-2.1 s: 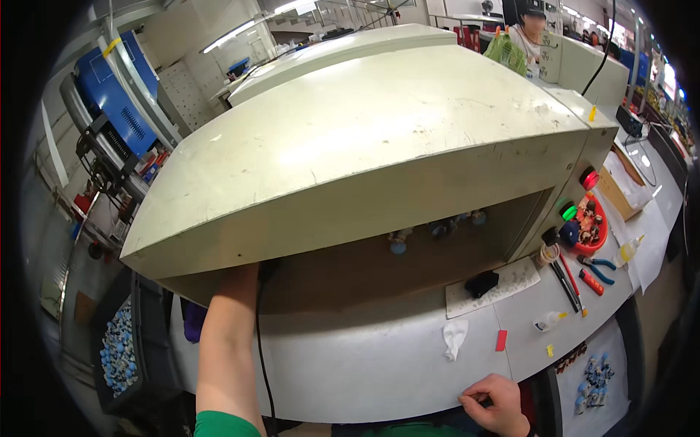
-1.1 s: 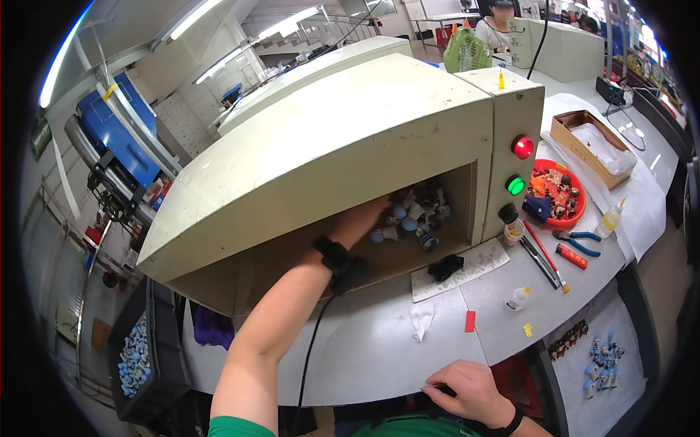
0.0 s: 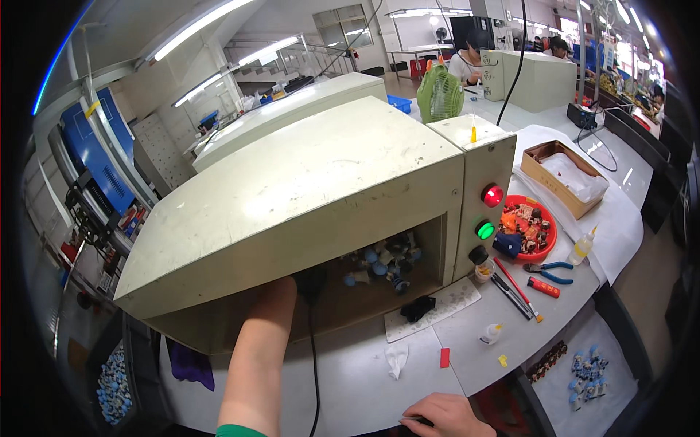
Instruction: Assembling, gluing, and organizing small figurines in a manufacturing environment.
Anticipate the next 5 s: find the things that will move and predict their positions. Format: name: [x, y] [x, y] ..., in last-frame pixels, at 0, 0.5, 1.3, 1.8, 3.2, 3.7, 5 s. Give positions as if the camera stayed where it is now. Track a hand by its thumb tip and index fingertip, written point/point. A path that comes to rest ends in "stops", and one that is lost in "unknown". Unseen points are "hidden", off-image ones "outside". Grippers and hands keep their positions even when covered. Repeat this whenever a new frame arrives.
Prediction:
pile of blue-capped figurines: [385, 262] [384, 257] [376, 246] stops
left hand: [334, 236]/[331, 215] [369, 258]/[357, 227] [345, 304]/[343, 266] [289, 401]/[289, 391] [255, 407]/[254, 399] [257, 406]/[255, 402] [257, 400]/[251, 396]
right hand: [410, 420]/[418, 415] [408, 421]/[413, 415] [398, 416]/[404, 409] [396, 417]/[404, 411] [368, 413]/[373, 407] [368, 413]/[373, 407] [371, 410]/[379, 405]

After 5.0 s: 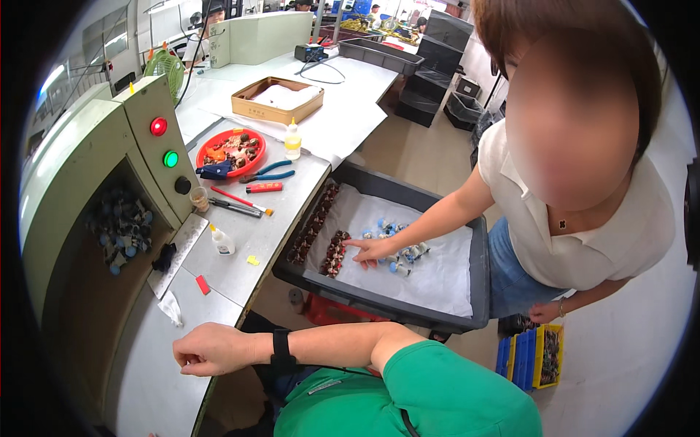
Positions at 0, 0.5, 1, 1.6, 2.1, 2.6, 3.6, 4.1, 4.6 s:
left hand: outside outside outside/[150, 435] outside outside [154, 433]/[150, 426] [153, 436]/[135, 424] [159, 425]/[146, 412] [149, 428]/[135, 417]

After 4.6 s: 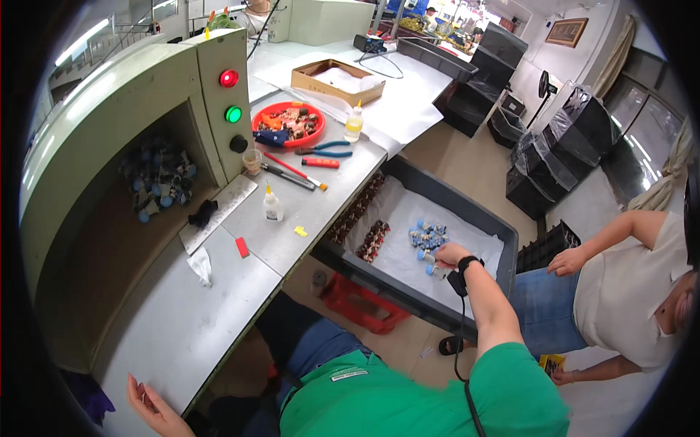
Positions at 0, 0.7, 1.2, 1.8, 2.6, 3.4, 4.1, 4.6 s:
left hand: [142, 390]/[129, 376] [163, 432]/[149, 429] [173, 420]/[156, 415] unknown
right hand: [436, 256]/[439, 262] [234, 340]/[224, 333] [256, 315]/[249, 289] [171, 371]/[168, 357] unknown

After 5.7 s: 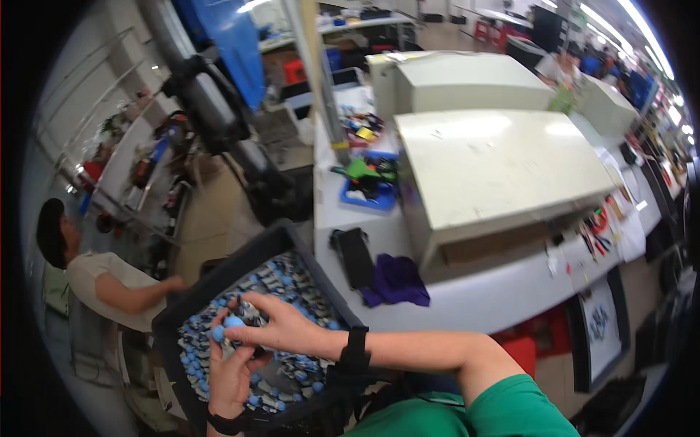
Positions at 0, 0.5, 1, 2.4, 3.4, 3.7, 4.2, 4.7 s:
handful of blue-capped figurines: [238, 324] [463, 305] hidden hidden hidden hidden hidden hidden
left hand: [253, 348]/[230, 313] [463, 322]/[456, 289] [506, 243]/[506, 240] [299, 359]/[292, 348] [303, 342]/[294, 329] [300, 340]/[290, 327] [306, 344]/[297, 329] [305, 340]/[299, 330]
right hand: [237, 334]/[239, 305] [466, 303]/[463, 287] [519, 242]/[516, 235] [302, 301]/[302, 274] [295, 321]/[311, 293] [288, 321]/[306, 295] [286, 329]/[303, 304] [286, 328]/[302, 305]

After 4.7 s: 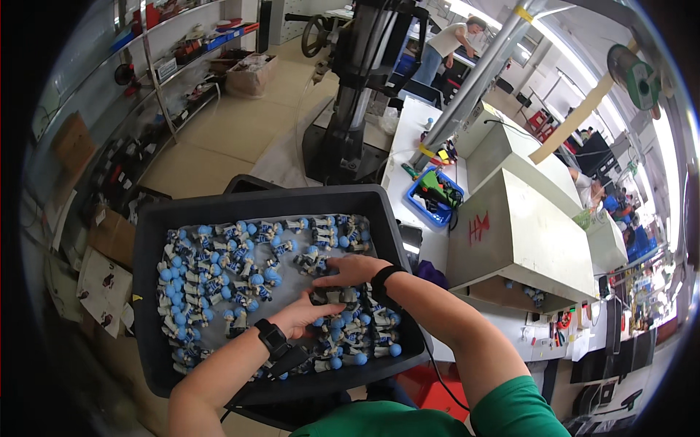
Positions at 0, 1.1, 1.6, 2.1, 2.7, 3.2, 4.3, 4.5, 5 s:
handful of blue-capped figurines: [339, 302] [345, 309] [345, 309] [342, 309] [346, 307] [337, 305] [470, 319] [484, 333] [515, 330]
left hand: [346, 306]/[318, 292] [347, 317]/[323, 293] [346, 314]/[322, 294] [345, 306]/[320, 290] [350, 307]/[330, 284] [353, 310]/[334, 274] [487, 336]/[481, 278] [499, 346]/[492, 297] [521, 340]/[520, 310]
right hand: [318, 285]/[331, 267] [324, 306]/[343, 290] [322, 306]/[344, 289] [325, 297]/[345, 291] [330, 292]/[332, 298] [330, 288]/[329, 287] [480, 307]/[462, 284] [491, 321]/[474, 303] [519, 322]/[506, 314]

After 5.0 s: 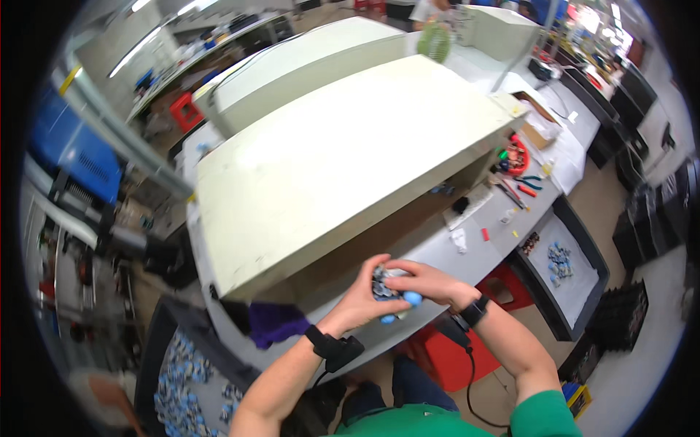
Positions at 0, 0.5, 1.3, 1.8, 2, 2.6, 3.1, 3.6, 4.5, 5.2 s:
handful of blue-capped figurines: [392, 292] [354, 224] hidden hidden hidden hidden hidden hidden hidden hidden
handful of blue-capped figurines: hidden hidden hidden [192, 392] [192, 392] [198, 396] [198, 395] [194, 397] [166, 406] [336, 280]
left hand: [403, 304]/[381, 257] [322, 236]/[320, 230] [209, 402]/[200, 385] [222, 435]/[193, 417] [222, 433]/[192, 412] [200, 418]/[195, 403] [189, 407]/[192, 398] [187, 402]/[188, 394] [170, 415]/[153, 391] [333, 282]/[333, 272]
right hand: [384, 280]/[377, 268] [374, 225]/[378, 204] [421, 304]/[417, 295] [200, 372]/[199, 347] [191, 368]/[198, 343] [172, 381]/[182, 360] [174, 381]/[183, 365] [173, 391]/[180, 374] [152, 393]/[154, 371] [342, 251]/[345, 244]

